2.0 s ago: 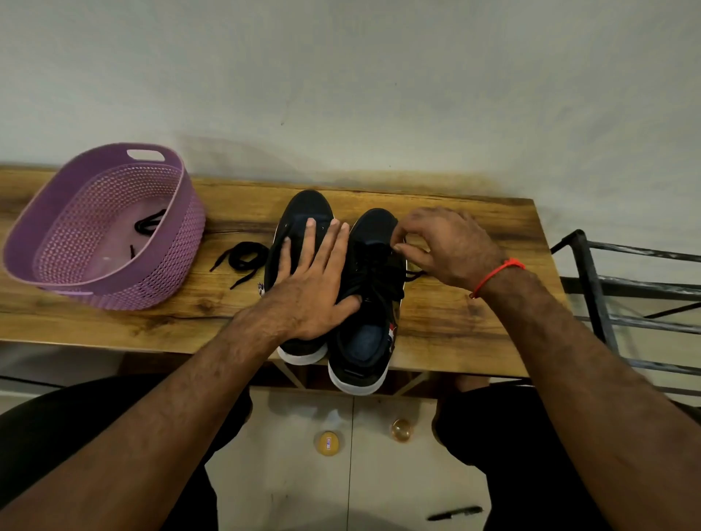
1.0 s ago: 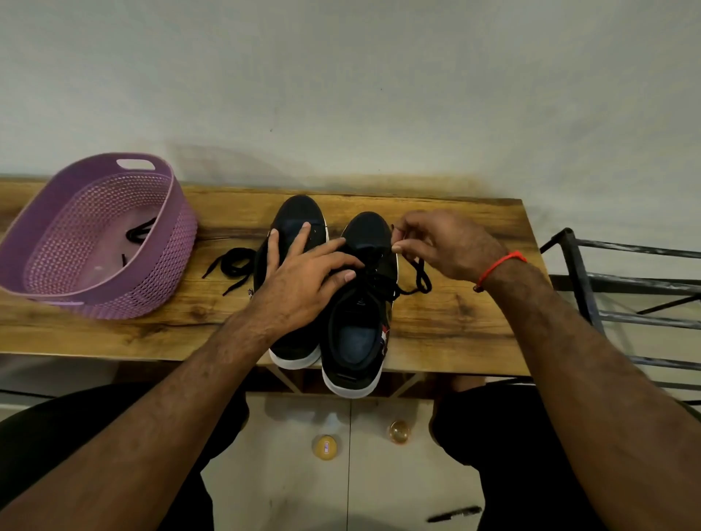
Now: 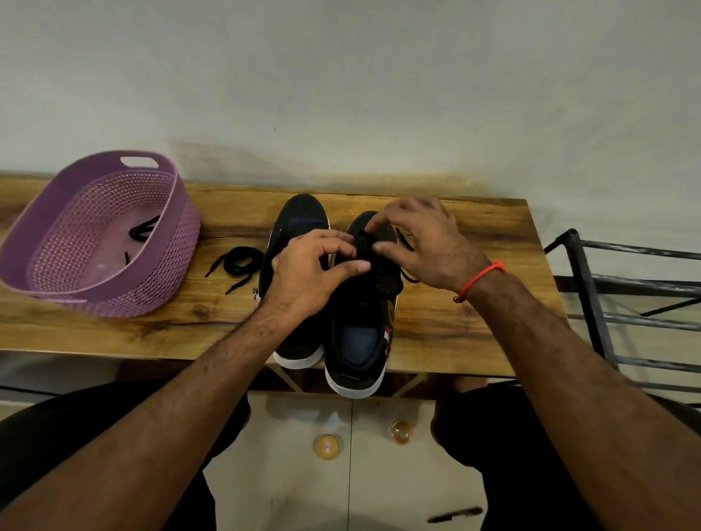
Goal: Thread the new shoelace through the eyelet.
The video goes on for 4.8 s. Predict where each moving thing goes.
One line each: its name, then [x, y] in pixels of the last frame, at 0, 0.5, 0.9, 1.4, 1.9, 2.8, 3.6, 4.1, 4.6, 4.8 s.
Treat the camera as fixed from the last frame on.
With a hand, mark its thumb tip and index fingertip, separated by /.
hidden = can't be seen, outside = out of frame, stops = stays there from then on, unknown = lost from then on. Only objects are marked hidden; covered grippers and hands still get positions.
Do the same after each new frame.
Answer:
black shoelace: [375, 263] [367, 261] [365, 263] [388, 252] [411, 246] [365, 279] [359, 277] [360, 271] [365, 275] [363, 278]
left hand: [376, 265]/[362, 257] [364, 252]/[356, 251] [362, 248]/[352, 245] [381, 306]/[363, 257] [379, 305]/[354, 228] [363, 281]/[364, 275] [355, 275]/[358, 270] [356, 265]/[357, 259] [355, 267]/[355, 266] [361, 278]/[366, 268]
right hand: [375, 247]/[365, 226] [378, 275]/[365, 234] [374, 287]/[361, 259] [384, 231]/[380, 228] [468, 185]/[492, 157] [366, 284]/[370, 277] [359, 281]/[364, 275] [364, 284]/[366, 276] [371, 283]/[372, 276] [360, 287]/[365, 271]

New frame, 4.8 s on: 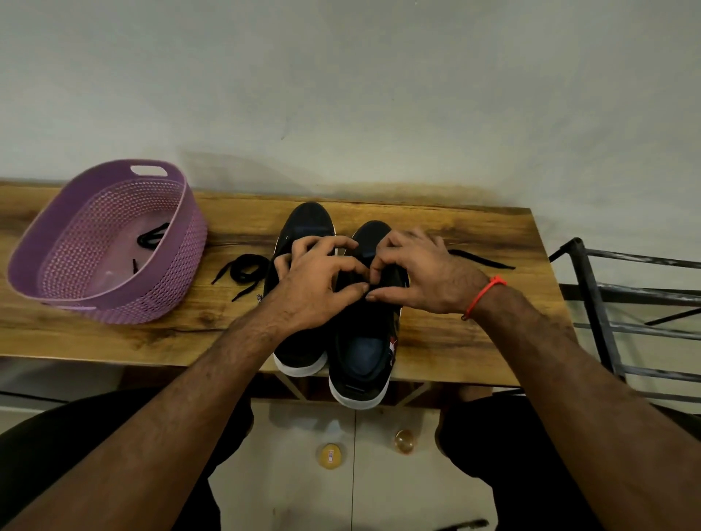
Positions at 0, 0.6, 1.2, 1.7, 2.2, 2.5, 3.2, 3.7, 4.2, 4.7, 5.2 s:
black shoelace: [369, 287] [376, 284] [380, 259] [375, 278] [371, 285] [369, 284] [366, 279] [373, 262] [385, 253] [378, 271] [380, 274]
left hand: [368, 286]/[372, 277] [367, 286]/[373, 276] [342, 238]/[354, 247] [302, 223]/[249, 183] [368, 292]/[369, 283] [362, 283]/[359, 279] [349, 271]/[348, 272] [351, 265]/[357, 262] [375, 252]/[364, 263] [251, 169]/[257, 187] [382, 296]/[375, 230]
right hand: [366, 295]/[371, 279] [382, 287]/[377, 277] [413, 246]/[408, 241] [458, 224]/[500, 182] [375, 289]/[373, 282] [380, 294]/[380, 291] [379, 286]/[381, 279] [389, 258]/[390, 267] [398, 211]/[399, 241] [510, 135]/[510, 170] [392, 265]/[390, 255]

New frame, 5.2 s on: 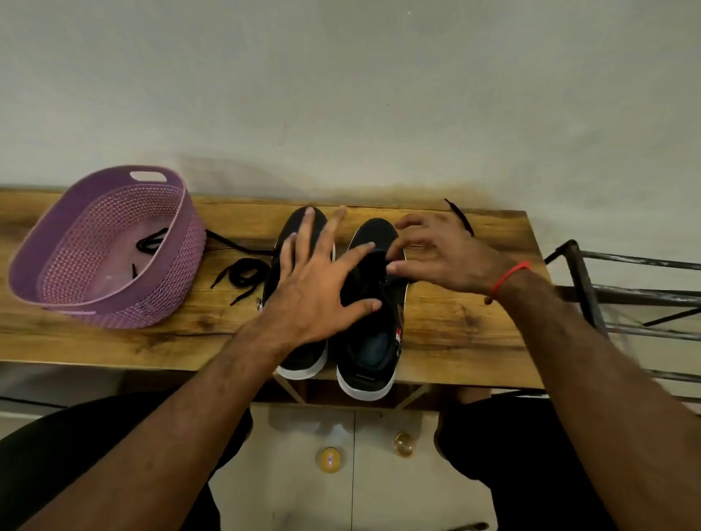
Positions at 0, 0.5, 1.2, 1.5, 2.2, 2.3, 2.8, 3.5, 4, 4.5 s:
black shoelace: [378, 277] [374, 278] [374, 281] [374, 281] [376, 289] [371, 288] [368, 287] [366, 272] [373, 285] [377, 296]
left hand: [380, 298]/[372, 234] [355, 294]/[342, 224] [348, 293]/[324, 221] [344, 300]/[334, 231] [372, 292]/[373, 283] [367, 285]/[370, 276] [357, 295]/[368, 280] [363, 278]/[361, 262] [373, 289]/[364, 285] [379, 308]/[371, 297]
right hand: [389, 269]/[387, 259] [383, 294]/[379, 268] [395, 297]/[383, 222] [398, 304]/[393, 236] [380, 308]/[368, 277] [379, 307]/[369, 277] stops

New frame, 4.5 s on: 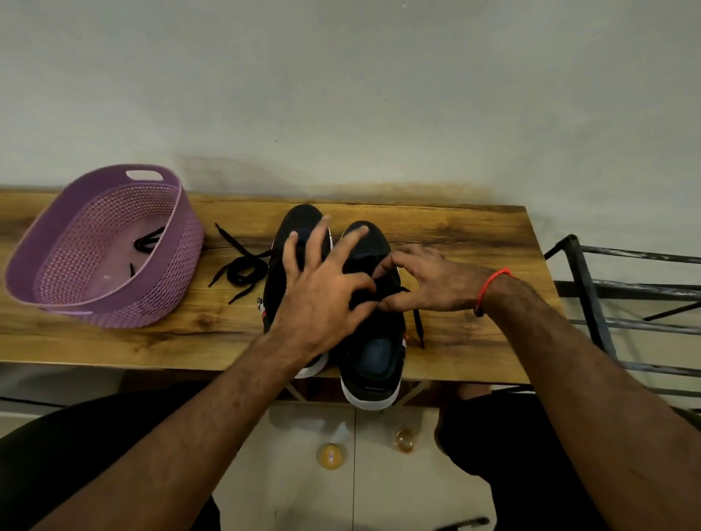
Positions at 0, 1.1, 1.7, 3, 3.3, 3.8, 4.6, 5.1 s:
black shoelace: [377, 294] [375, 296] [368, 283] [370, 281] [362, 289] [385, 276] [384, 275] [400, 276]
left hand: [379, 307]/[370, 295] [369, 310]/[369, 298] [371, 287]/[361, 267] [357, 291]/[356, 245] [353, 287]/[358, 263] [355, 289]/[353, 242] [355, 292]/[353, 250] [355, 292]/[353, 248]
right hand: [379, 304]/[373, 275] [379, 304]/[374, 276] [383, 304]/[370, 276] [370, 282]/[373, 281] [360, 294]/[361, 286] [396, 260]/[407, 269] [393, 269]/[394, 254] [439, 249]/[445, 249]

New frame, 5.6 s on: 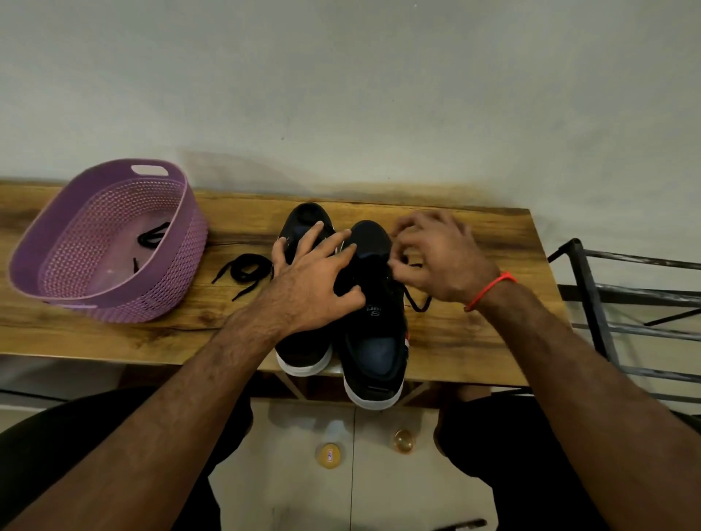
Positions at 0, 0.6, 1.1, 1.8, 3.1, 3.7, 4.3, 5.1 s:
black sneaker with white sole: [371, 315] [371, 315] [372, 315] [372, 329] stops
black shoelace: [389, 274] [376, 277] [385, 281] [394, 293] [375, 292] [361, 269] [339, 266] [329, 262]
left hand: [361, 290]/[356, 243] [355, 290]/[358, 244] [353, 286]/[358, 242] [356, 307]/[362, 251] [375, 293]/[377, 286] [359, 272]/[360, 255] [320, 246]/[313, 243] [282, 221]/[275, 225]
right hand: [390, 264]/[395, 264] [378, 285]/[371, 263] [389, 283]/[396, 278] [399, 300]/[402, 300] [375, 298]/[379, 281] [381, 302]/[372, 272] [383, 304]/[378, 273] [382, 304]/[379, 272]

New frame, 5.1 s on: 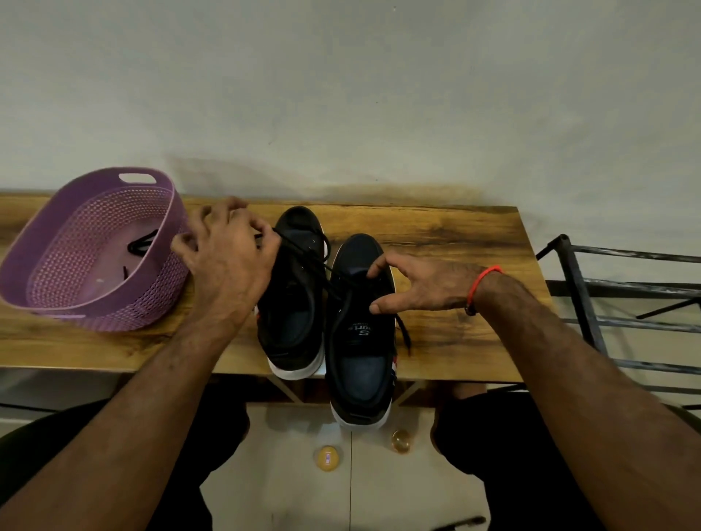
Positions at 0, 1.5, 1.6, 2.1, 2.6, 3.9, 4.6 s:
black shoelace: [317, 265] [354, 279] [369, 279] [344, 287] [374, 278] [385, 280] [372, 285]
left hand: [268, 225]/[262, 229] [345, 298]/[344, 259] [342, 298]/[340, 243] [342, 296]/[336, 240] [345, 298]/[340, 244] [349, 297]/[337, 245] [332, 298]/[336, 242]
right hand: [370, 305]/[367, 273] [360, 293]/[369, 288] [383, 271]/[396, 267] [344, 300]/[347, 295] [378, 269]/[381, 260] [387, 262]/[398, 260] [392, 303]/[369, 269]

